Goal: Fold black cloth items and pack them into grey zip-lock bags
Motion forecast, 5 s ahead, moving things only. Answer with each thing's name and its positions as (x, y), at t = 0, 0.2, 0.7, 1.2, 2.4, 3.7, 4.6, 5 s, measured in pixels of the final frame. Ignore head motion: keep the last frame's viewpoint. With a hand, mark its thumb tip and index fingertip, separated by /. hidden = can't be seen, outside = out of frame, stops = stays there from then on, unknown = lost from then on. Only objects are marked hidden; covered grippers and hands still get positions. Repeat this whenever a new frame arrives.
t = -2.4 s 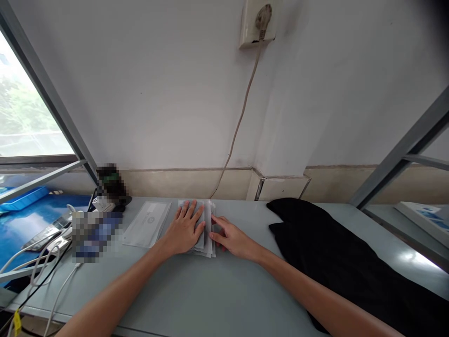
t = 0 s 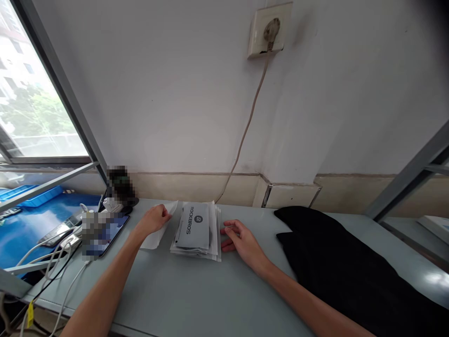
black cloth item: (349, 270) (349, 270) (349, 270) (352, 288) (260, 288) (266, 279) (270, 266) (288, 307)
stack of packed grey bags: (196, 229) (193, 228) (187, 225) stops
left hand: (170, 214)/(165, 218) (172, 209)/(167, 216) (167, 217)/(164, 222) (164, 208)/(160, 213) (233, 219)/(233, 213) outside/(252, 299) (252, 270)/(260, 257) (236, 297)/(247, 285)
right hand: (222, 225)/(223, 226) (219, 227)/(217, 225) (214, 235)/(208, 228) (270, 211)/(267, 212) (264, 225)/(274, 225) outside/(277, 289) (280, 265)/(266, 243) (275, 275)/(275, 268)

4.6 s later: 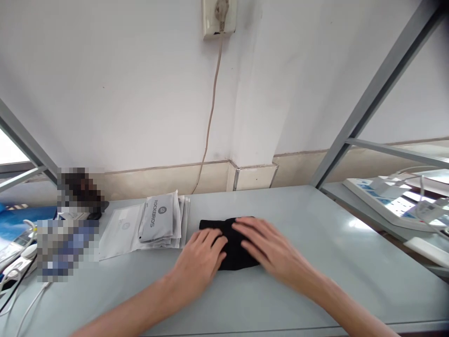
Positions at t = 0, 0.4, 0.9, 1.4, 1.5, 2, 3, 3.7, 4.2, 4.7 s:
black cloth item: (234, 245) (250, 277) (231, 286) (215, 270) (218, 263) (224, 237) (241, 255) (234, 249) (246, 250) (242, 263)
grey zip-lock bag: (120, 231) (120, 231) (120, 231) (120, 231) (120, 231) (119, 239) (214, 274) (202, 223) (204, 225) (204, 239)
left hand: (222, 252)/(228, 239) (208, 281)/(218, 267) (204, 280)/(197, 254) (198, 240)/(200, 228) (165, 211)/(169, 207) (135, 222)/(132, 226) (216, 235)/(210, 239) (210, 216)/(208, 225) (216, 216)/(211, 229) (222, 225)/(220, 235)
right hand: (245, 242)/(233, 224) (241, 251)/(242, 245) (219, 276)/(217, 261) (205, 253)/(204, 243) (207, 237)/(208, 230) (219, 212)/(223, 214) (226, 232)/(225, 228) (220, 216)/(219, 217) (226, 220)/(223, 222) (220, 222)/(221, 233)

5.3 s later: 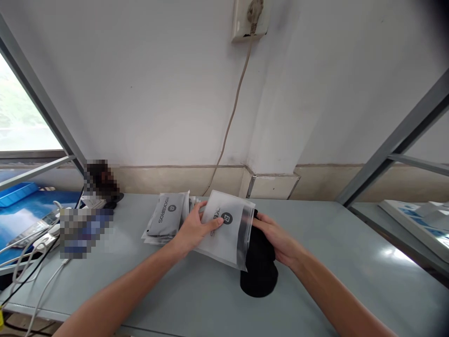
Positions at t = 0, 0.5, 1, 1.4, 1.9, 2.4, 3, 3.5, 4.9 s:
black cloth item: (258, 258) (261, 270) (258, 270) (262, 268) (251, 233) (233, 212) (246, 208) (244, 219) (250, 238)
grey zip-lock bag: (224, 229) (227, 235) (222, 233) (221, 239) (214, 225) (203, 216) (219, 230) (215, 231) (221, 243)
left hand: (225, 218)/(212, 202) (220, 221)/(218, 217) (225, 227)/(215, 210) (227, 230)/(221, 222) (217, 218)/(212, 214) (204, 209)/(198, 207) (208, 211)/(211, 210) (201, 208)/(210, 216) (206, 210)/(208, 224)
right hand: (240, 214)/(236, 217) (233, 222)/(226, 226) (233, 231)/(221, 217) (233, 238)/(223, 225) (243, 211)/(242, 218) (242, 215)/(239, 233) (241, 210)/(235, 197) (238, 215)/(235, 208) (235, 240)/(243, 241)

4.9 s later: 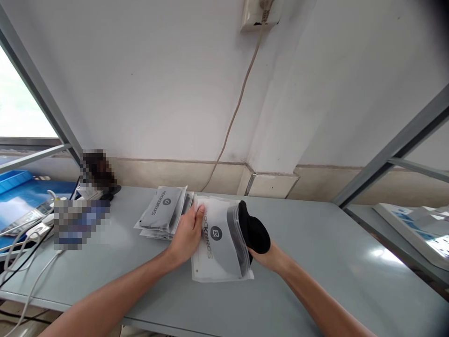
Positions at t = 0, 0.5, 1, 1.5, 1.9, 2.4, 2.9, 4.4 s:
black cloth item: (247, 234) (247, 248) (241, 234) (235, 232) (236, 242) (223, 224) (229, 241) (226, 250)
grey zip-lock bag: (219, 239) (217, 247) (215, 238) (216, 235) (226, 242) (213, 225) (225, 240) (226, 250)
left hand: (205, 205)/(206, 219) (209, 209)/(216, 216) (202, 206)/(209, 211) (202, 205)/(210, 207) (227, 227)/(222, 214) (207, 208)/(201, 204) (224, 225)/(214, 208) (216, 242)/(220, 216)
right hand: (232, 236)/(240, 238) (229, 262)/(229, 255) (225, 232)/(220, 221) (229, 217)/(224, 218) (224, 226)/(225, 226) (233, 214)/(240, 219) (228, 235)/(218, 220) (240, 235)/(232, 237)

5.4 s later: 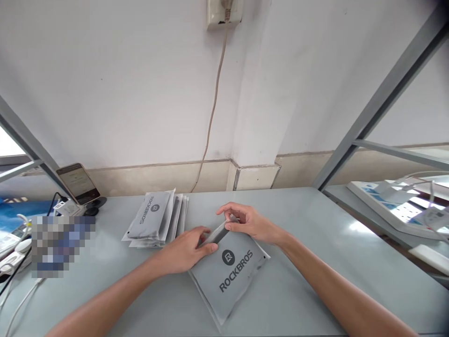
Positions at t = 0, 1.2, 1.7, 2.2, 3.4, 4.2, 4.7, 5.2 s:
black cloth item: (227, 267) (229, 267) (221, 283) (229, 269) (220, 240) stops
grey zip-lock bag: (227, 267) (229, 265) (220, 281) (228, 267) (221, 240) (226, 241) stops
left hand: (217, 245)/(213, 239) (213, 238)/(210, 245) (212, 232)/(211, 245) (213, 235)/(208, 249) (219, 256)/(221, 236) (234, 290)/(238, 248) (235, 295)/(243, 256) (236, 297)/(243, 258)
right hand: (225, 225)/(219, 215) (220, 225)/(228, 228) (213, 239)/(218, 242) (223, 218)/(230, 225) (231, 225)/(233, 233) (218, 223)/(206, 213) (218, 226)/(206, 217) (218, 230)/(206, 219)

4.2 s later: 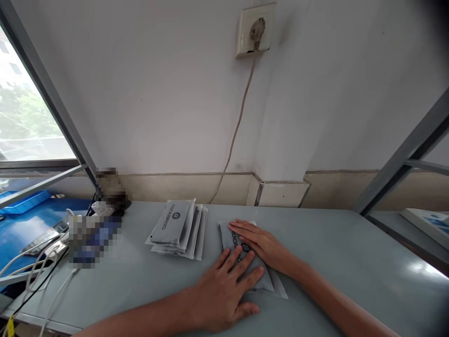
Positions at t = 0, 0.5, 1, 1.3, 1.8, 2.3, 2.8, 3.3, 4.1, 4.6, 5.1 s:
left hand: (260, 314)/(264, 268) (262, 320)/(270, 277) (264, 322)/(271, 279) (265, 329)/(270, 279) (264, 331)/(269, 278) (263, 333)/(272, 285) (263, 318)/(262, 273) (254, 290)/(252, 278) (253, 290)/(250, 274) stops
right hand: (241, 237)/(228, 225) (241, 241)/(227, 229) (241, 245)/(226, 231) (233, 235)/(226, 234) (219, 227)/(223, 227) (221, 222)/(221, 224) (222, 221)/(224, 224) (224, 220)/(228, 222) (228, 217)/(232, 222) stops

